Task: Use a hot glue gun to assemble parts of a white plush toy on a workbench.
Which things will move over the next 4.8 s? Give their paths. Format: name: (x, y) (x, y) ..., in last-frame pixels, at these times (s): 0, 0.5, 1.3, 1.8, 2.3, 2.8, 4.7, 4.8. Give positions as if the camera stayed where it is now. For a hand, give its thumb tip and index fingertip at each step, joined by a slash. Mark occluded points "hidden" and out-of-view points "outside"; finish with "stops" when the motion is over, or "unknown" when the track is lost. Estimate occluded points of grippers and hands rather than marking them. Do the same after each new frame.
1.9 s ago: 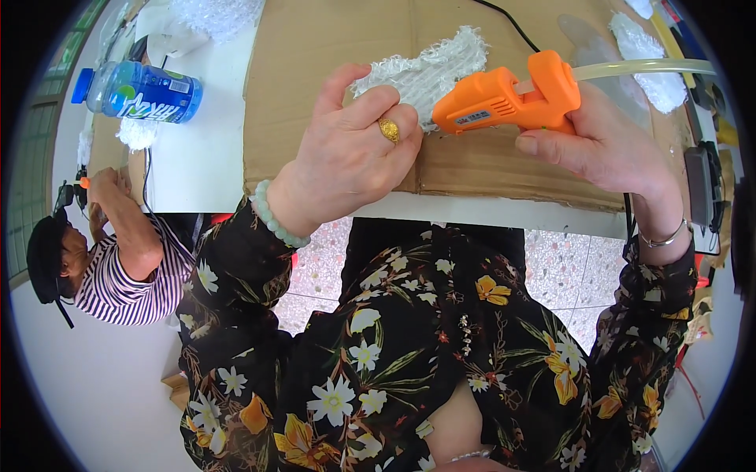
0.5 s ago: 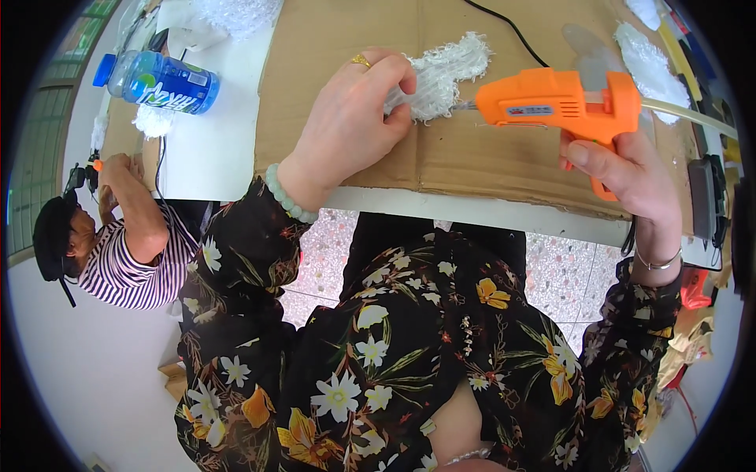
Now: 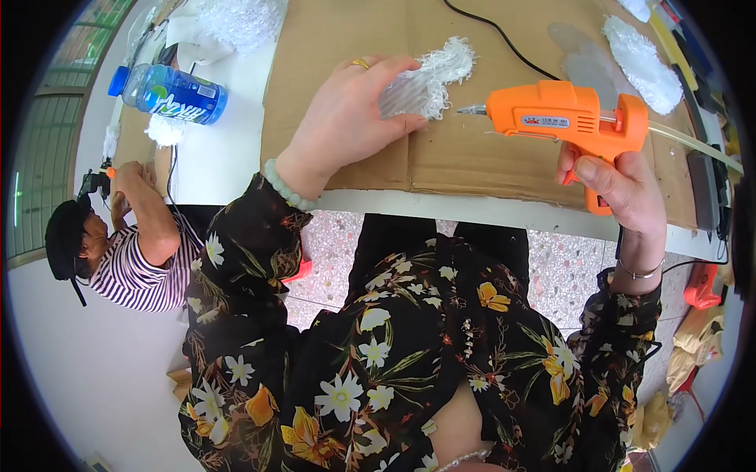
orange hot glue gun: (569, 120) (573, 118) (538, 118) (522, 138) (515, 139) (501, 139) (478, 131) (479, 130)
white plush fabric piece: (423, 85) (405, 86) (427, 112) (433, 117) (431, 116) (429, 117) (434, 114) (434, 111)
left hand: (417, 116)/(415, 68) (390, 63)/(381, 36) (402, 171)/(407, 162) (401, 173)/(405, 161) (396, 179)/(401, 170) stops
right hand: (580, 166)/(563, 140) (584, 168)/(564, 136) (549, 166)/(540, 134) (535, 183)/(536, 143) (534, 179)/(519, 134) (515, 182)/(502, 130) (498, 175)/(494, 143) (499, 175)/(495, 146)

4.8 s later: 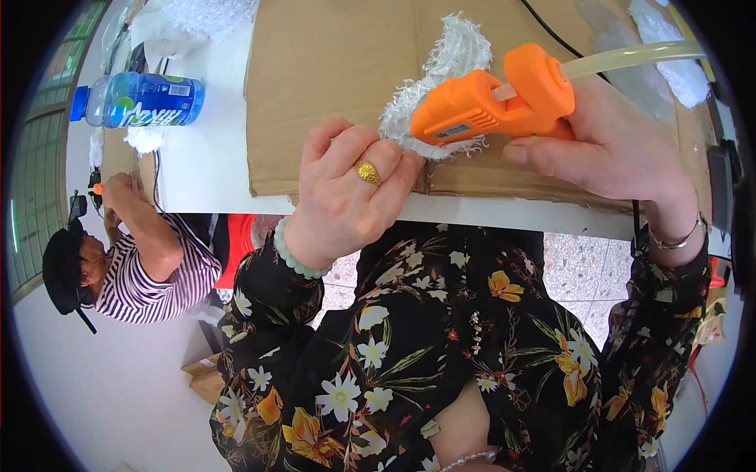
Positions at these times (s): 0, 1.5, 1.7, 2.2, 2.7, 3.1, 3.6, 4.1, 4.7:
orange hot glue gun: (497, 106) (508, 107) (511, 108) (511, 107) (517, 99) (531, 101) (533, 98) (534, 99) (568, 85)
left hand: (398, 165)/(405, 157) (400, 156)/(404, 151) (401, 156)/(402, 151) (398, 153)/(404, 149) (401, 148)/(407, 143) (399, 149)/(405, 143) (398, 154)/(402, 144) (401, 151)/(405, 144) (406, 132)/(401, 128)
right hand: (524, 159)/(515, 123) (534, 156)/(518, 105) (537, 155)/(515, 108) (536, 156)/(522, 111) (543, 150)/(526, 95) (556, 147)/(533, 85) (559, 152)/(544, 90) (570, 152)/(555, 103) (591, 141)/(581, 97)

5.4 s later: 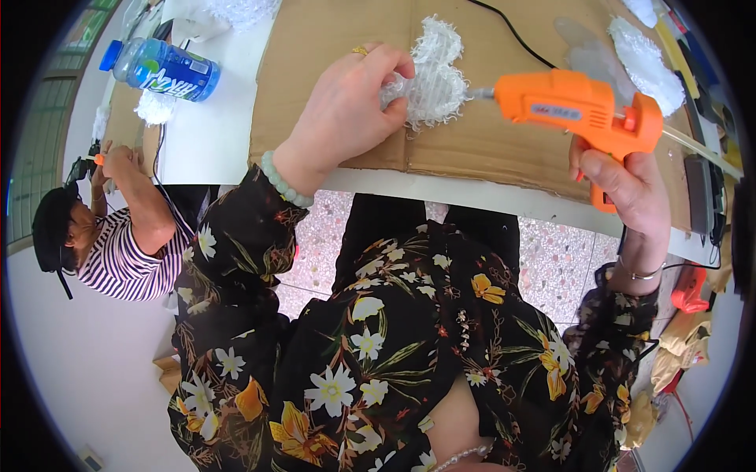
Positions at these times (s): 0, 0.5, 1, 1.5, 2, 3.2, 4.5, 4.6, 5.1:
orange hot glue gun: (584, 111) (608, 122) (604, 125) (600, 132) (608, 141) (615, 152) (601, 143) stops
white plush fabric piece: (431, 81) (427, 79) (410, 79) (405, 81) (428, 83) (449, 89) (436, 75) stops
left hand: (400, 94)/(404, 77) (417, 105)/(417, 63) (407, 90)/(410, 46) (385, 61)/(394, 36) (391, 117)/(415, 57) (418, 111)/(443, 72) (395, 135)/(397, 81) (411, 165)/(419, 106) (430, 180)/(424, 88)
right hand: (590, 157)/(575, 129) (610, 159)/(586, 152) (608, 162)/(583, 158) (602, 166)/(578, 161) (608, 173)/(583, 167) (614, 191)/(589, 180) (603, 177)/(579, 166) (605, 176)/(580, 166) (601, 176)/(575, 162)

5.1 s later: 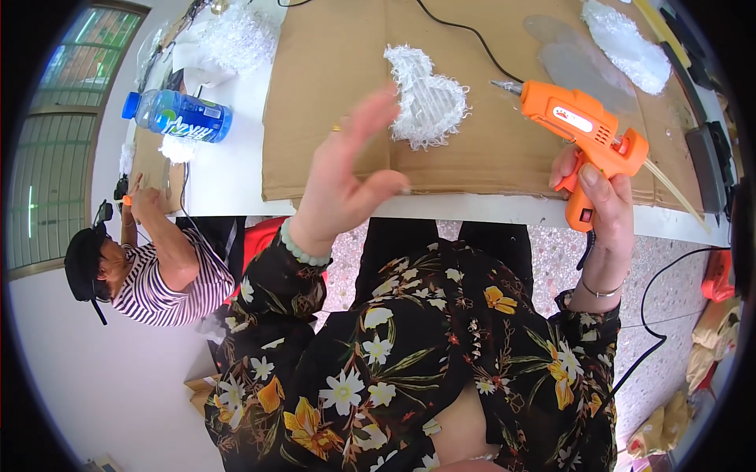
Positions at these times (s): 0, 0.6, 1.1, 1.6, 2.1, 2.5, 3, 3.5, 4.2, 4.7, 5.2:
orange hot glue gun: (585, 130) (586, 123) (587, 126) (580, 115) (550, 91) (507, 90) (495, 91) (493, 94) (500, 98) (540, 85) (649, 100)
white plush fabric piece: (426, 100) (426, 100) (426, 100) (426, 100) (447, 120) (464, 135) (463, 136) (462, 139) (465, 140) (464, 137) (459, 134)
left hand: (426, 194)/(411, 110) (444, 211)/(444, 142) (422, 161)/(411, 93) (368, 55)/(369, 36) (405, 66)/(409, 46) (408, 74)/(413, 48) (412, 73)/(413, 49) (414, 76)/(416, 50) (416, 76)/(418, 52) (412, 79)/(416, 60) (397, 80)/(417, 55)
right hand: (591, 163)/(568, 156) (594, 161)/(570, 151) (595, 161)/(571, 147) (585, 155)/(564, 138) (552, 128)/(546, 122) (507, 130)/(511, 116) (500, 128)/(505, 121) (498, 131)/(506, 114) (502, 138)/(513, 116) (535, 121)/(532, 126) (655, 135)/(629, 141)

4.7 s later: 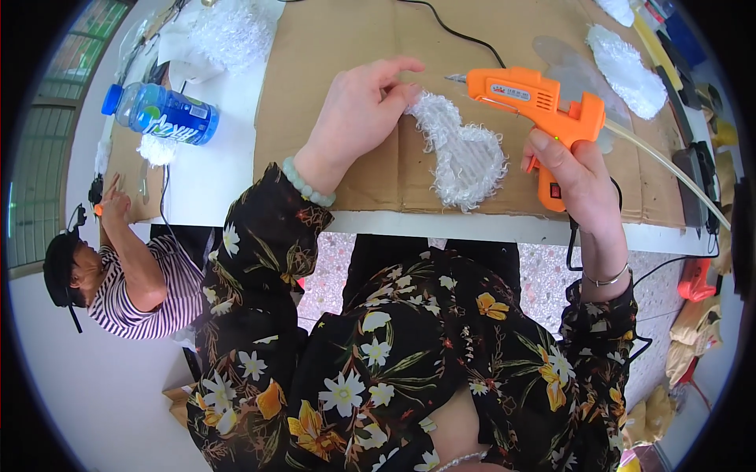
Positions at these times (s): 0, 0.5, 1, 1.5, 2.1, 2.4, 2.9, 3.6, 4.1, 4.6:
orange hot glue gun: (537, 104) (637, 120) (611, 136) (607, 136) (609, 138) (608, 137) (612, 139) (595, 145) (513, 158) (501, 148)
white plush fabric piece: (462, 151) (457, 147) (447, 145) (447, 145) (447, 150) (437, 154) (438, 147) (441, 154) stops
left hand: (411, 91)/(414, 72) (395, 91)/(417, 67) (321, 59)/(334, 32) (395, 108)/(411, 91) (406, 106)/(444, 79) (388, 109)/(429, 80) (442, 231)/(450, 195) (390, 141)/(397, 104) (386, 128)/(410, 99) (399, 146)/(430, 119)
right hand: (533, 138)/(526, 142) (641, 152)/(616, 157) (616, 162)/(590, 161) (608, 163)/(586, 157) (607, 166)/(586, 159) (609, 163)/(589, 155) (612, 164)/(592, 158) (598, 175)/(577, 167) (512, 198)/(516, 184) (501, 188)/(506, 170)

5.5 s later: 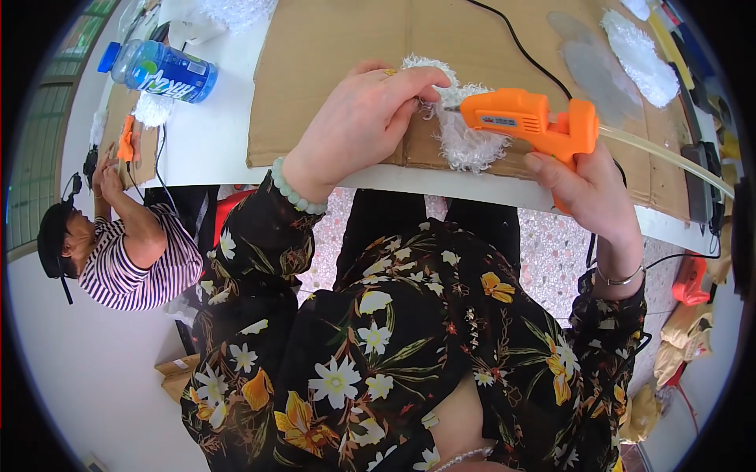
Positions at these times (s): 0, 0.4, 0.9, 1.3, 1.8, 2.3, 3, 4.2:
orange hot glue gun: (533, 122) (590, 111) (599, 113) (605, 116) (597, 113) (597, 124) (603, 135) (581, 65)
white plush fabric piece: (461, 120) (466, 118) (462, 116) (462, 116) (448, 108) (425, 109) hidden hidden
left hand: (411, 99)/(443, 83) (412, 104)/(437, 100) (384, 57)/(401, 23) (421, 158)/(434, 124) (430, 164)/(469, 144) (390, 169)/(447, 149) outside (470, 73)/(476, 92)
right hand: (531, 161)/(535, 134) (588, 144)/(576, 139) (605, 139)/(582, 143) (610, 145)/(588, 145) (601, 145)/(581, 142) (600, 157)/(581, 145) (606, 169)/(585, 159) (536, 103)/(543, 64)

